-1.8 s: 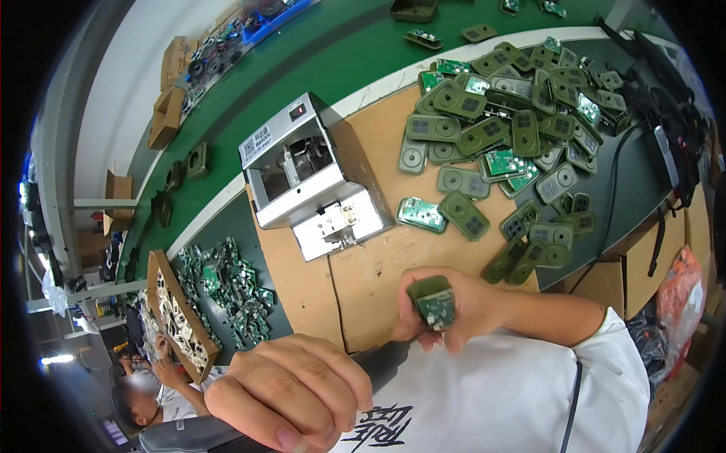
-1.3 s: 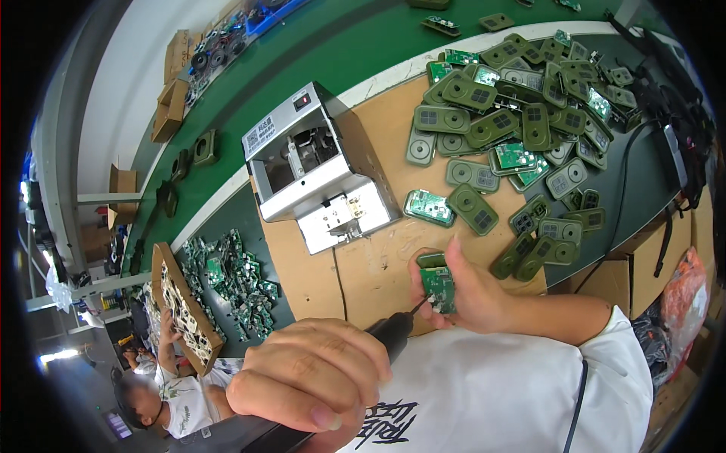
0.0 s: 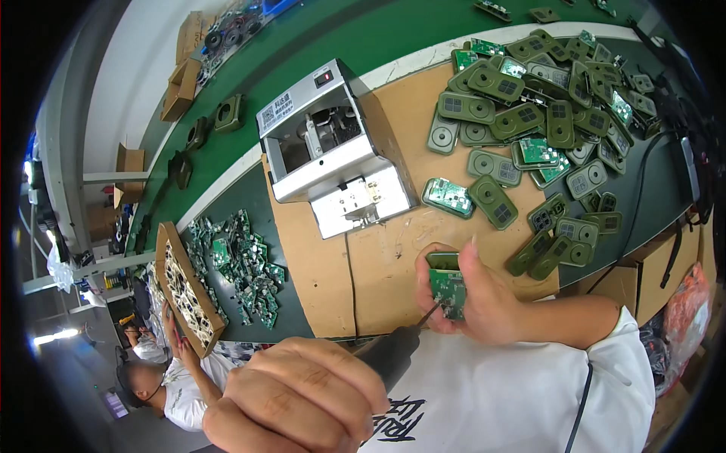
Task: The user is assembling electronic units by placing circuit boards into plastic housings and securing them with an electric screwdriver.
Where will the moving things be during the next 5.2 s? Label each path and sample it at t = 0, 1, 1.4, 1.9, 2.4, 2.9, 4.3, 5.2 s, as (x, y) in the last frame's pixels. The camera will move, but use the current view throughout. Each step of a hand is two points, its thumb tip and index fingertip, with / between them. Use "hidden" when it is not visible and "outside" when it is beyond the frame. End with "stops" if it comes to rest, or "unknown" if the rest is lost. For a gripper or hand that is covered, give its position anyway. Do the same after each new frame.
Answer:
black electric screwdriver: (318, 413) (204, 366) (200, 364) (164, 199) stops
olive housing with fitted circuit board: (447, 285) (444, 216) (450, 141) (446, 85) (439, 40) stops
olive plastic housing: (550, 257) (550, 257) (550, 257) (548, 253) (546, 248) (533, 208) (429, 243) (439, 285)
green circuit board: hidden hidden hidden hidden (277, 277) hidden (429, 273) (440, 296)
left hand: outside (192, 428)/(208, 327) (208, 392)/(221, 321) (249, 304)/(222, 274) (281, 286)/(274, 276) (276, 279)/(272, 273) (414, 293)/(402, 282) (431, 300)/(419, 270)
right hand: (472, 230)/(424, 287) (460, 207)/(432, 196) (452, 156)/(455, 124) (516, 167)/(502, 133) (553, 262)/(536, 237) (543, 203)/(525, 187) (439, 272)/(427, 217) (441, 307)/(430, 276)

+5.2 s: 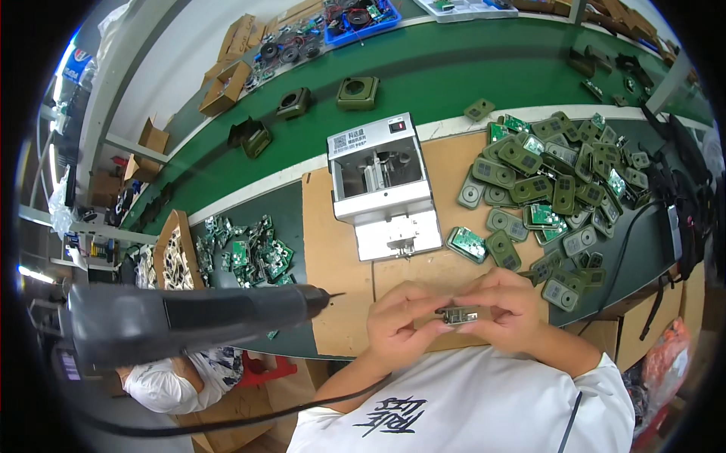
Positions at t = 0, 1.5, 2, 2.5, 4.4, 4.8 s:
black electric screwdriver: (193, 319) (277, 221) (341, 242) (362, 377) (194, 211) (194, 211)
olive plastic housing: (457, 311) (512, 265) (482, 282) (475, 293) (483, 98) (483, 98)
green circuit board: (459, 318) (516, 275) (485, 286) (479, 298) (482, 97) (482, 97)
left hand: (448, 323)/(444, 296) (309, 270)/(339, 226) (394, 267)/(398, 257) outside/(429, 372) (233, 320)/(245, 272) (303, 305)/(291, 292)
right hand: (459, 328)/(456, 299) (520, 249)/(495, 254) (491, 251)/(452, 281) (482, 262)/(442, 295) (484, 185)/(487, 174) (522, 293)/(530, 260)

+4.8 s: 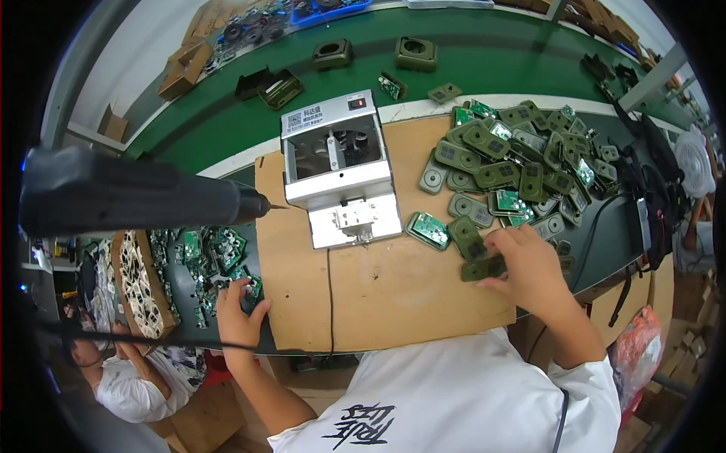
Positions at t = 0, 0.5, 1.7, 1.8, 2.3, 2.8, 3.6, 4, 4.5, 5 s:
black electric screwdriver: (142, 195) (142, 195) (142, 195) (142, 195) (142, 195) (142, 195) (260, 266) (248, 381) (291, 401) (299, 394)
olive plastic housing: (483, 267) (481, 270) (418, 261) (420, 261) (421, 316) (419, 302) (437, 287) (421, 292) (416, 298) (414, 296)
green circuit board: (247, 291) hidden (405, 268) (407, 266) (423, 322) (423, 314) (438, 291) (422, 298) (418, 303) (413, 301)
left hand: (258, 301)/(245, 287) (264, 295)/(253, 287) (410, 298)/(412, 279) (410, 301)/(410, 279) (415, 329)/(409, 303) (350, 341)/(321, 302) (250, 340)/(322, 236) outside/(293, 370) outside/(367, 364) outside/(368, 367)
right hand: (488, 281)/(496, 247) (487, 279)/(473, 258) (424, 279)/(403, 262) (426, 279)/(406, 257) (425, 324)/(423, 300) (437, 305)/(432, 281) (449, 252)/(411, 274) (433, 255)/(394, 281) (432, 257)/(389, 281) (421, 269)/(388, 281)

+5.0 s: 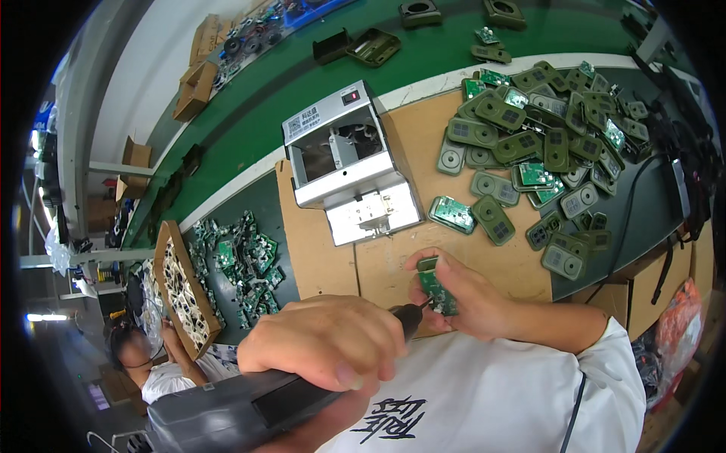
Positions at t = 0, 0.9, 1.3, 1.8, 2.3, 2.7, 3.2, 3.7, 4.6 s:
black electric screwdriver: (284, 391) (287, 394) (308, 398) (333, 391) (343, 396) (315, 380) (200, 240) stops
olive plastic housing: (437, 284) (451, 320) (454, 272) (450, 281) (448, 283) (447, 274) (464, 191) (414, 40) (414, 40)
green circuit board: (437, 290) (450, 281) (455, 278) (452, 287) (448, 288) (443, 274) (445, 210) (415, 38) (415, 38)
olive plastic housing: (543, 231) (543, 231) (543, 231) (543, 231) (543, 231) (543, 231) (543, 231) (543, 231) (560, 223)
left hand: outside/(337, 372) outside/(321, 382) outside/(329, 397) (388, 421)/(362, 389) (380, 441)/(365, 390) (292, 446)/(348, 335) (205, 343)/(194, 258) (278, 297)/(268, 290) (278, 287)/(268, 282)
right hand: (440, 257)/(410, 270) (436, 320)/(429, 302) (479, 230)/(431, 252) (471, 237)/(426, 259) (473, 241)/(427, 260) (470, 228)/(430, 251) (465, 180)/(457, 172) (505, 204)/(499, 179) (552, 236)/(565, 214)

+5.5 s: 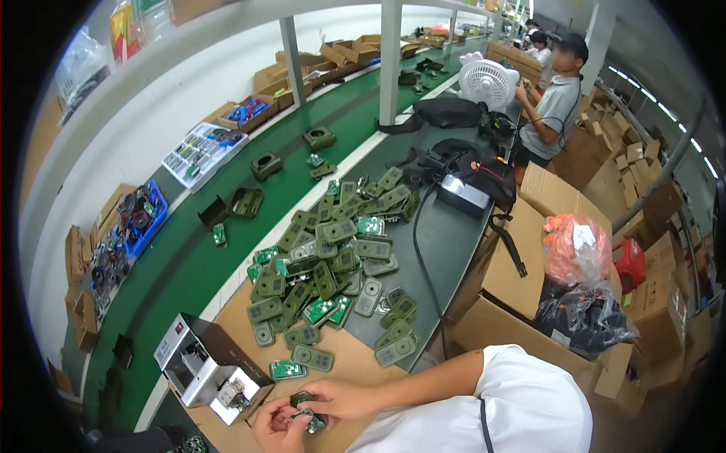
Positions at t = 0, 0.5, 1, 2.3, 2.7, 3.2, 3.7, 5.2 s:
black electric screwdriver: (142, 442) (142, 442) (142, 442) (142, 442) (142, 442) (150, 401) outside outside
olive plastic housing: (303, 400) (269, 402) (279, 410) (298, 412) (287, 387) (298, 390) (300, 399) (257, 349)
green circuit board: (311, 420) (291, 409) (312, 413) (337, 409) (325, 371) (325, 378) (331, 391) hidden
left hand: (300, 417)/(286, 402) (278, 416)/(250, 411) (298, 423)/(275, 423) (306, 422)/(289, 416) outside (171, 417)/(177, 388) outside/(196, 451) unknown
right hand: (302, 407)/(298, 405) (278, 406)/(274, 405) (290, 407)/(284, 408) (309, 419)/(290, 404) (297, 375)/(284, 371) (294, 367)/(283, 383) (291, 365)/(291, 401) (264, 340)/(274, 339)

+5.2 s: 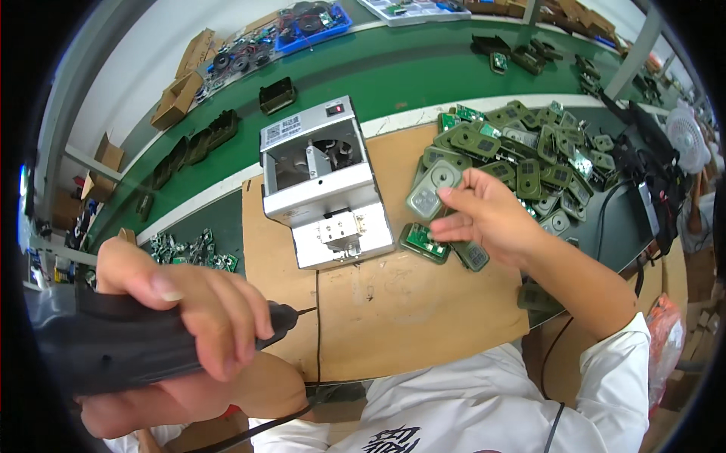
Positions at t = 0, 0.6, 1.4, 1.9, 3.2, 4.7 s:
black electric screwdriver: (153, 337) (134, 324) (206, 118) (206, 118) (206, 118) (270, 395)
olive plastic housing: (433, 189) (402, 76) stops
olive plastic housing: (538, 299) (529, 292) (396, 275) (416, 269) (417, 281) (436, 280)
green circuit board: hidden hidden (225, 328) (411, 296) (418, 299) (438, 287)
left hand: (104, 436)/(145, 265) (79, 393)/(104, 230) (241, 333)/(225, 320) (402, 293)/(381, 269) (406, 298)/(392, 292) (420, 423)/(425, 338)
right hand: (442, 187)/(448, 194) (539, 307)/(537, 275) (411, 250)/(410, 258) (424, 271)/(411, 265) (425, 297)/(427, 271) (448, 242)/(404, 277)

